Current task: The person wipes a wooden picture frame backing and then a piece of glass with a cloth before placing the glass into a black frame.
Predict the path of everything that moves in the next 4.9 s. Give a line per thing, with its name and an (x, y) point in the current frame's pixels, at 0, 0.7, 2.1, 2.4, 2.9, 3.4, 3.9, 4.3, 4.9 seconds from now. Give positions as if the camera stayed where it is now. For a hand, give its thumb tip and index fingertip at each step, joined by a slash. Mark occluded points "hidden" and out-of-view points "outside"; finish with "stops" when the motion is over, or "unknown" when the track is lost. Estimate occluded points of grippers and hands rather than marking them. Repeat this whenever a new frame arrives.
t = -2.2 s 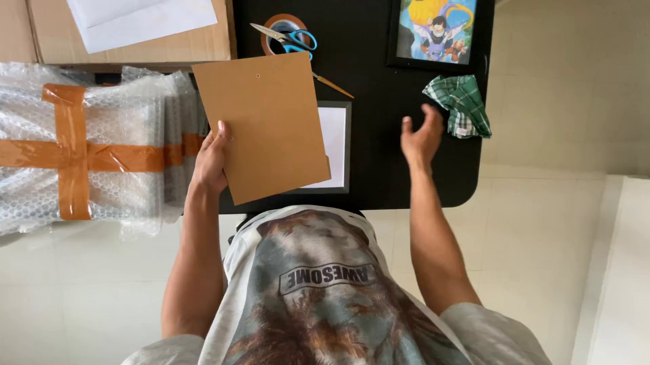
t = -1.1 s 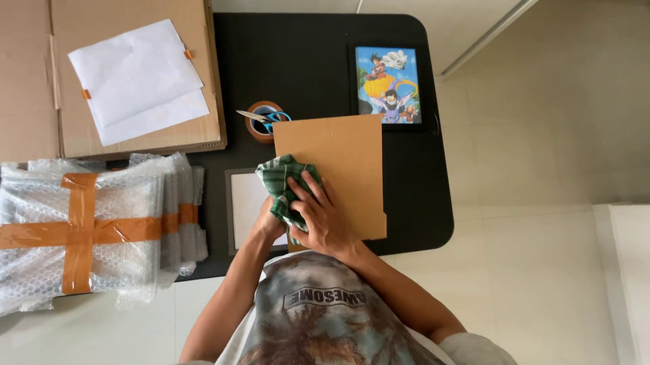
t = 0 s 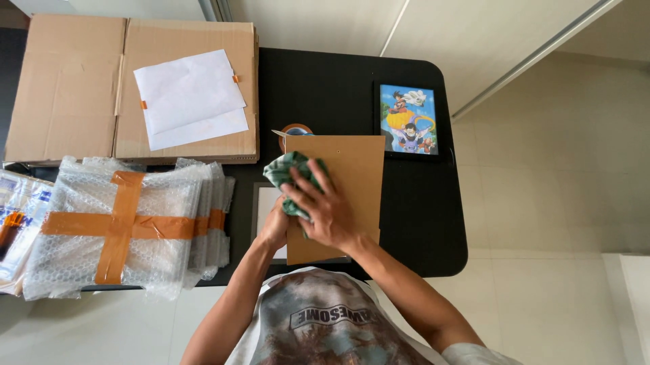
brown frame backing board: (335, 195) (322, 185) (325, 181) (324, 188) (332, 195) (318, 178) (310, 174) (302, 171) (328, 152)
green plaid cloth: (294, 180) (290, 181) (311, 143) (301, 166) (285, 162) (288, 181) (300, 159) (351, 172) (364, 151)
left hand: (297, 186)/(305, 183) (277, 177)/(288, 178) (274, 168)/(292, 171) (276, 171)/(288, 179) (289, 176)/(294, 177) (266, 167)/(276, 173) (261, 154)/(273, 166) (291, 165)/(285, 172) (303, 188)/(274, 151)
right hand: (295, 209)/(282, 187) (296, 208)/(282, 186) (304, 173)/(298, 141) (307, 194)/(291, 167) (294, 191)/(275, 164) (295, 208)/(277, 185) (305, 193)/(289, 165) (346, 174)/(350, 144) (359, 173)/(355, 144)

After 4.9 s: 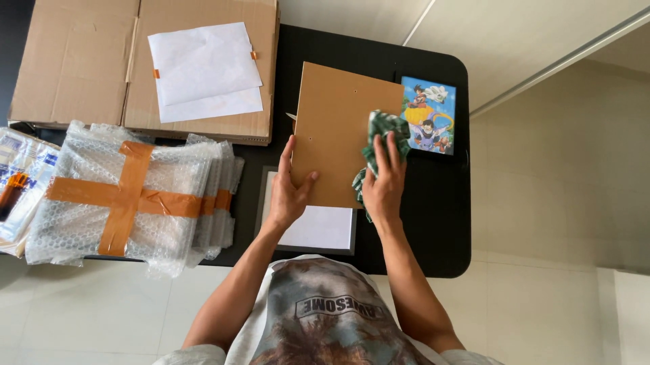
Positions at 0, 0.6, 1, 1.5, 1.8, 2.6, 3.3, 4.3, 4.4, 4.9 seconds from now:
brown frame backing board: (345, 140) (348, 145) (356, 153) (351, 149) (349, 153) (354, 138) (336, 104) (319, 97) (313, 94) (335, 99)
green plaid cloth: (385, 142) (330, 126) (370, 104) (358, 99) (336, 112) (311, 122) (318, 158) (323, 175) (345, 163) (320, 175)
left hand: (315, 175)/(290, 133) (320, 174)/(296, 135) (333, 185)/(314, 143) (328, 182)/(295, 134) (325, 182)/(294, 141) (288, 153)/(298, 136) (275, 142)/(291, 131) (269, 142)/(280, 134) (264, 144)/(272, 137) (271, 150)/(286, 131)
right hand: (375, 165)/(374, 134) (336, 162)/(320, 133) (371, 132)/(359, 103) (355, 123)/(350, 98) (340, 141)/(328, 116) (324, 155)/(307, 131) (329, 183)/(311, 162) (335, 204)/(311, 183) (352, 196)/(335, 171) (322, 197)/(303, 187)

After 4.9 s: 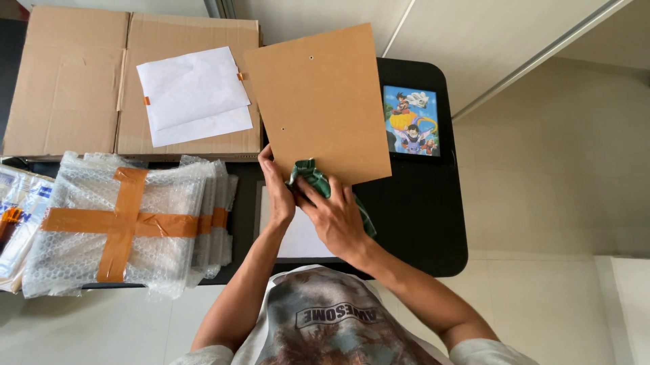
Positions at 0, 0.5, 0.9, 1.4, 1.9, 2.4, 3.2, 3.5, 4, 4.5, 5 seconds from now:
brown frame backing board: (321, 109) (344, 135) (323, 136) (314, 110) (319, 143) (339, 172) (299, 134) (319, 143) (287, 139) (287, 160) (322, 175)
green plaid cloth: (313, 182) (293, 142) (401, 117) (363, 145) (323, 193) (306, 160) (314, 186) (317, 135) (387, 169) (398, 213) (338, 158)
left hand: (264, 162)/(276, 143) (285, 167)/(282, 142) (276, 169)/(274, 157) (286, 153)/(271, 123) (277, 139)/(276, 128) (293, 157)/(305, 148) (235, 150)/(234, 149) (262, 157)/(260, 133) (223, 155)/(219, 138) (211, 156)/(226, 147) (265, 158)/(282, 158)
right hand: (316, 204)/(297, 196) (309, 164)/(286, 153) (402, 112)/(408, 88) (360, 158)/(362, 149) (340, 206)/(320, 197) (311, 190)/(297, 159) (334, 210)/(314, 187) (330, 160)/(314, 134) (378, 154)/(381, 157) (383, 201)/(382, 206) (336, 181)/(335, 158)

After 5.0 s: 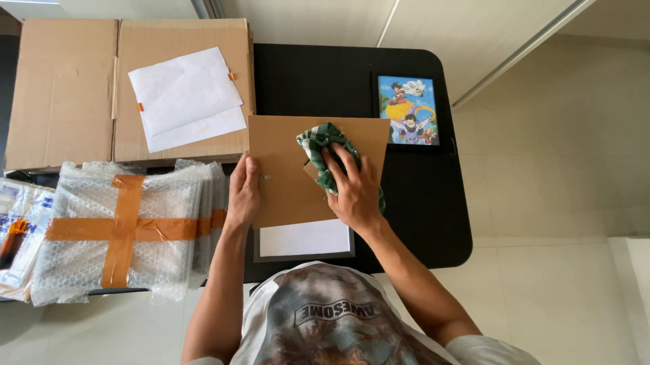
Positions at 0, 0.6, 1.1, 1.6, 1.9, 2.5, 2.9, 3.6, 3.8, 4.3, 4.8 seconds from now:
brown frame backing board: (313, 170) (309, 187) (300, 174) (288, 172) (287, 165) (272, 142) (376, 169) (419, 210) stops
green plaid cloth: (328, 152) (345, 139) (340, 133) (347, 154) (378, 162) (383, 193) (393, 241) (462, 240) (461, 237) (383, 211) (376, 207)
white paper sheet: (305, 238) (305, 238) (305, 238) (305, 238) (305, 238) (305, 238) (305, 238) (305, 238) (305, 238) (305, 238) (271, 199)
left hand: (253, 157)/(271, 156) (251, 172)/(269, 168) (233, 166)/(250, 167) (215, 163)/(228, 160) (225, 158)/(225, 150) (217, 161)/(211, 154) (338, 200)/(336, 188) (365, 244)/(364, 239) (343, 244)/(343, 238) (312, 248)/(279, 222) (305, 248)/(277, 219)
right hand: (328, 175)/(324, 152) (343, 148)/(345, 141) (356, 152)/(335, 134) (374, 170)/(343, 161) (396, 170)/(363, 153) (381, 180)/(381, 173) (389, 207)/(392, 208) (462, 227)/(470, 221) (462, 230)/(473, 217) (388, 220)/(394, 198) (322, 255)/(324, 220)

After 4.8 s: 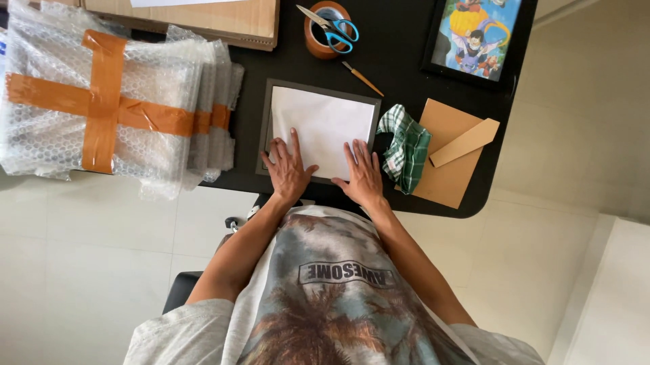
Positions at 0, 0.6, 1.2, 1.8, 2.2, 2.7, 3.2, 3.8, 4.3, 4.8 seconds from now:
white paper sheet: (320, 133) (324, 133) (219, 105) outside outside outside stops
left hand: (317, 169)/(292, 131) (297, 141)/(290, 140) (187, 101)/(192, 78) (164, 94)/(160, 81) (201, 103)/(199, 93) (274, 127)/(272, 118) (288, 147)/(286, 138) (274, 149)/(266, 126) (275, 139)/(258, 132) (271, 123)/(280, 135)
right hand: (333, 181)/(345, 144) (337, 156)/(357, 126) (287, 110)/(279, 99) outside outside (368, 110)/(367, 107) (368, 157)/(376, 153) (372, 150)/(375, 148) (367, 152)/(386, 136) (371, 139)/(371, 141)

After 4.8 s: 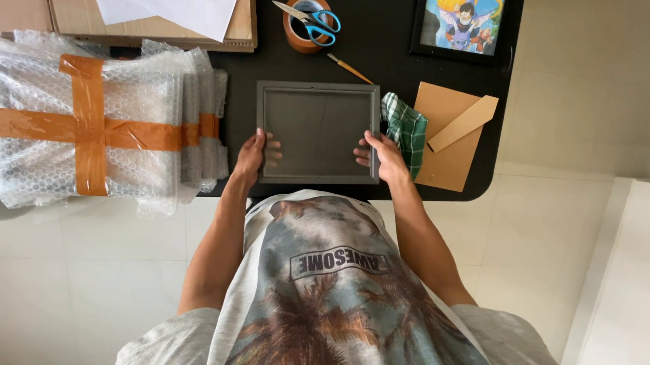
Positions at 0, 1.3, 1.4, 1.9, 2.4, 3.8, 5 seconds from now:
green plaid cloth: (405, 129) (394, 124) (399, 129) (355, 112) (344, 72) (381, 77) (352, 77)
clear glass pane: (318, 132) (299, 134) (307, 136) (371, 112) (378, 71) (397, 100) (410, 114)
left hand: (261, 127)/(272, 137) (250, 127)/(260, 133) (258, 130)/(267, 129) (315, 104)/(336, 103) (321, 61)/(336, 64) (342, 81)/(362, 82) (351, 95)/(367, 93)
right hand: (364, 132)/(365, 133) (388, 144)/(418, 114) (392, 151)/(408, 119) (353, 125)/(369, 95) (353, 86)/(354, 71) (387, 87)/(376, 61) (363, 94)/(349, 72)

